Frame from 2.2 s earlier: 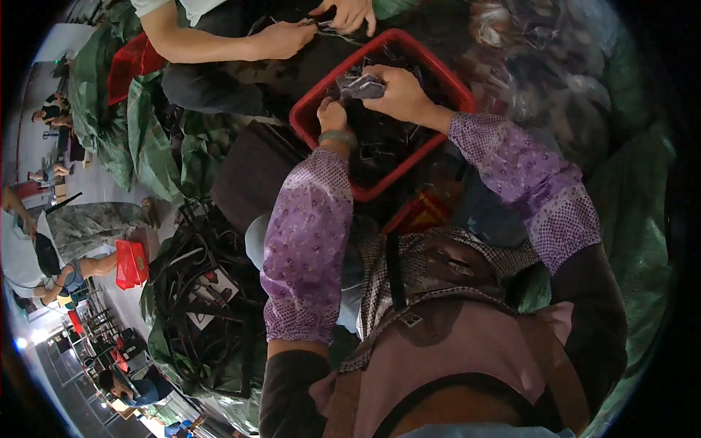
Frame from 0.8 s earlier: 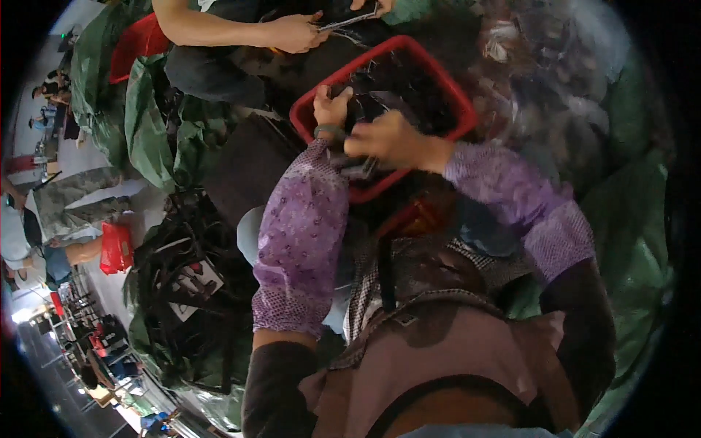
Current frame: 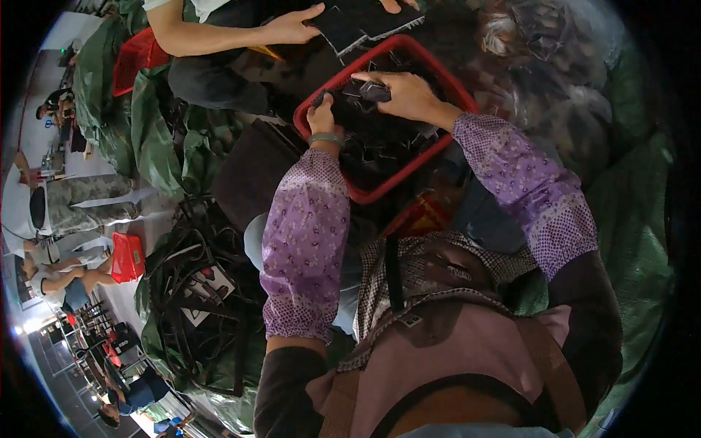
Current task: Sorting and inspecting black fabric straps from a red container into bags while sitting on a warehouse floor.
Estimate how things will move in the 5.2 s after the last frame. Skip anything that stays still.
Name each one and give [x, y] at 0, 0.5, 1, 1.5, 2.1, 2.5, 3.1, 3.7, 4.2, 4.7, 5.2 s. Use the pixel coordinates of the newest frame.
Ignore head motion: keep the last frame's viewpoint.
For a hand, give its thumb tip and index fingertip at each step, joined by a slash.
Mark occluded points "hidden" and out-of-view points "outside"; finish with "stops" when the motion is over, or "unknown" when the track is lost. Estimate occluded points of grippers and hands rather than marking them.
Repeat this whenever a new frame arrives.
bunch of small dark fabric pieces: [375, 92] [371, 107] [387, 65] [404, 55] [382, 74] [379, 86] [386, 84] [377, 97] [352, 121] [381, 75] [381, 87]
short dark fabric strip: [322, 100] [333, 93] [385, 101] [392, 112] [369, 100] [357, 101] [355, 92] [342, 96] [334, 110] [358, 95] hidden
left hand: [326, 92]/[326, 91] [340, 88]/[321, 91] [390, 105]/[386, 97] [396, 119]/[378, 120] [380, 110]/[373, 102] [376, 118]/[362, 102] [363, 98]/[351, 90] [340, 90]/[336, 88] [319, 96]/[328, 95] [374, 103]/[367, 90] [387, 103]/[368, 76]
right hand: [381, 101]/[359, 72] [379, 115]/[370, 102] [370, 72]/[366, 73] [390, 61]/[392, 65] [372, 83]/[377, 74] [374, 88]/[370, 76] [372, 94]/[373, 83] [368, 110]/[377, 93] [351, 137]/[351, 129] [364, 80]/[379, 70] [382, 61]/[374, 71]

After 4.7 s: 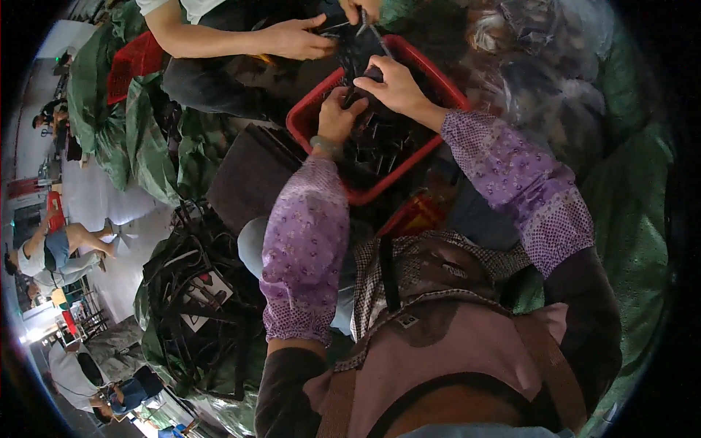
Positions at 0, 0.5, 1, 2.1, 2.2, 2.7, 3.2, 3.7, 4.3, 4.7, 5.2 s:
bunch of small dark fabric pieces: [373, 76] [374, 88] [378, 92] [373, 85] [374, 84] [373, 85] [361, 87] [347, 108] [359, 108] [339, 111] hidden
left hand: [368, 103]/[360, 91] [381, 103]/[361, 77] [384, 107]/[369, 82] [361, 90]/[359, 81] [358, 89]/[357, 81] [353, 87]/[354, 79] [361, 98]/[353, 77] [353, 111]/[345, 96] [352, 116]/[348, 102] [346, 115]/[315, 102] [285, 195]/[297, 197]
right hand: [357, 81]/[372, 71] [374, 62]/[367, 71] [382, 115]/[370, 85] [365, 100]/[366, 84] [365, 99]/[365, 85] [365, 95]/[364, 87] [366, 93]/[365, 77] [408, 64]/[411, 61] [374, 118]/[364, 99] [386, 98]/[377, 71] [367, 75]/[362, 48]

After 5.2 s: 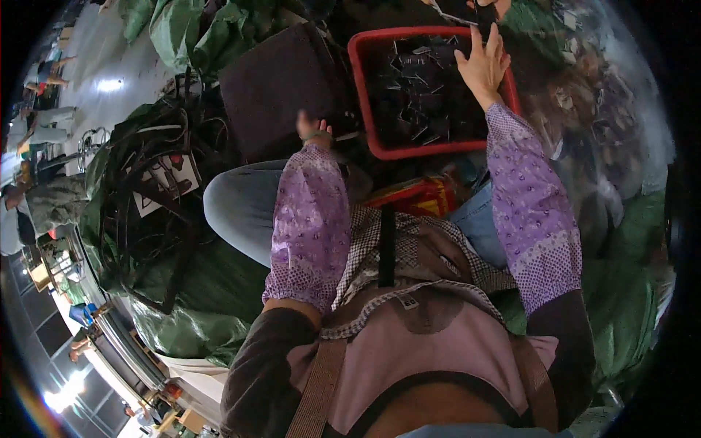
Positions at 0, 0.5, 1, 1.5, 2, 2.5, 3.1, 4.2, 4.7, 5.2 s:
large dark pre-cut fabric sheet: [274, 93] [270, 91] [276, 91] [350, 73] [453, 18] [510, 52] [497, 54] [517, 53] [536, 60] [527, 72]
left hand: [301, 110]/[309, 118] [287, 108]/[297, 109] [308, 104]/[313, 105] [347, 69]/[350, 67] [422, 20]/[422, 21] [418, 22]/[421, 4] [419, 45]/[426, 37] [447, 110]/[448, 47] [436, 72]/[438, 52] [444, 61]/[437, 62]
right hand: [459, 50]/[473, 26] [479, 46]/[495, 24] [470, 40]/[481, 15] [411, 72]/[395, 36] [462, 31]/[466, 21] [448, 60]/[446, 33] [471, 60]/[480, 58] [455, 78]/[451, 69] [454, 79]/[444, 56] [460, 58]/[464, 59]

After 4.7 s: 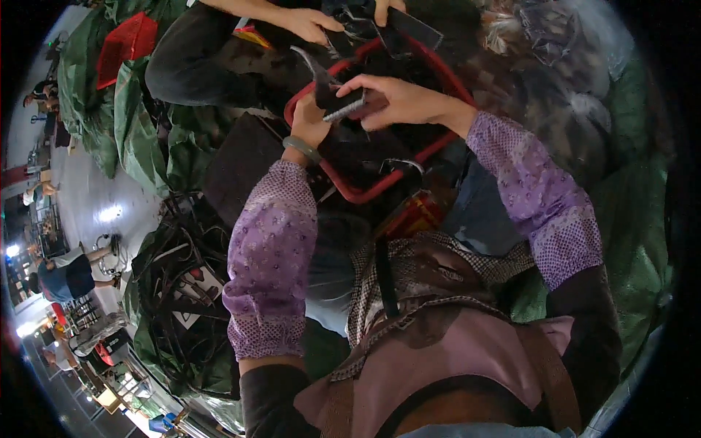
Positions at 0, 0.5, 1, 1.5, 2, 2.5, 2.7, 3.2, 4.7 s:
large dark pre-cut fabric sheet: [340, 118] [351, 114] [347, 120] [334, 122] [336, 127] [350, 114] [357, 120] [362, 112] [349, 126]
left hand: [353, 111]/[347, 90] [354, 98]/[352, 99] [338, 93]/[333, 89] [330, 95]/[325, 95] [338, 87]/[345, 101] [361, 99]/[371, 104] [378, 139]/[382, 136] [367, 122]/[367, 122] [344, 98]/[338, 95]
right hand: [363, 116]/[347, 97] [363, 87]/[371, 82] [369, 115]/[372, 101] [398, 107]/[393, 87] [378, 97]/[366, 68] [361, 125]/[365, 81] [363, 112]/[353, 63] [371, 106]/[344, 73] [354, 103]/[336, 78]

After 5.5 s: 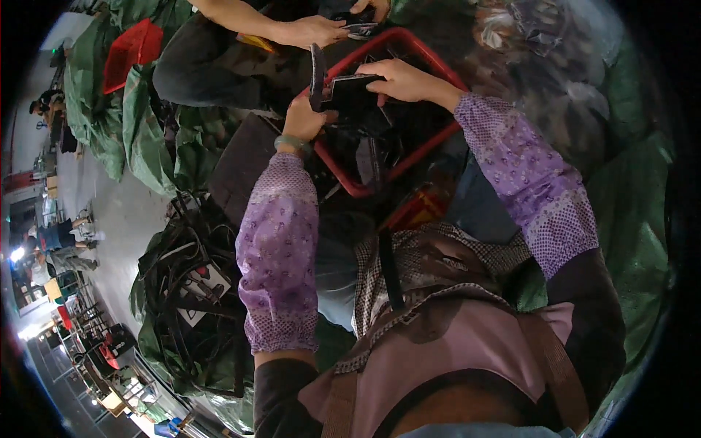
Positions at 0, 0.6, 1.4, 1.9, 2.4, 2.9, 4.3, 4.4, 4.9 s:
large dark pre-cut fabric sheet: [346, 113] [352, 115] [356, 108] [349, 112] [347, 101] [342, 101] [348, 101] [348, 102] [338, 96]
left hand: [333, 110]/[327, 89] [355, 97]/[339, 92] [374, 107]/[360, 100] [361, 101]/[352, 98] [347, 86]/[340, 84] [329, 83]/[325, 83] [347, 79]/[345, 77] [349, 81]/[347, 75] [345, 89]/[338, 85]
right hand: [370, 88]/[357, 76] [372, 54]/[395, 57] [353, 86]/[359, 74] [376, 52]/[388, 49] [355, 85]/[364, 76] [354, 107]/[351, 102] [360, 96]/[355, 83] [362, 89]/[358, 78] [359, 84]/[356, 81]

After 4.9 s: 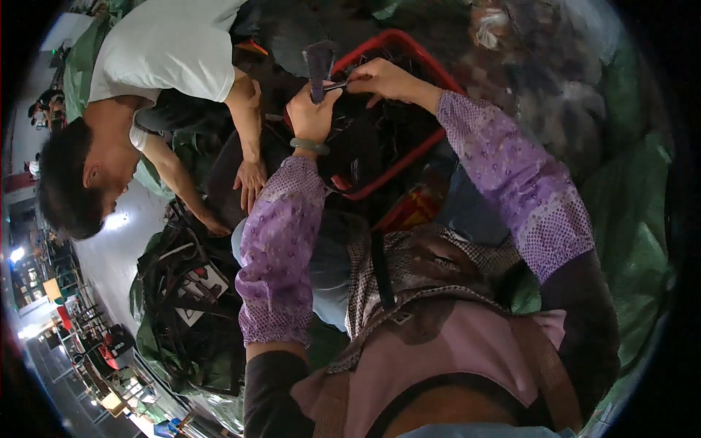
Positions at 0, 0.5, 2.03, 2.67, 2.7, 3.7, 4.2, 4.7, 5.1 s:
large dark pre-cut fabric sheet: [332, 96] [327, 94] [349, 95] [344, 89] stops
left hand: [339, 90]/[332, 86] [335, 86]/[330, 82] [369, 122]/[356, 108] [365, 106]/[352, 99] [367, 106]/[354, 97] [351, 101]/[342, 88] [354, 105]/[344, 92] [362, 108]/[345, 100] [359, 111]/[346, 98]
right hand: [352, 85]/[351, 81] [383, 62]/[386, 61] [364, 102]/[356, 79] [368, 94]/[365, 73] [364, 99]/[358, 80] [363, 82]/[360, 72] [358, 89]/[355, 79] [358, 85]/[360, 71] [374, 92]/[374, 65]

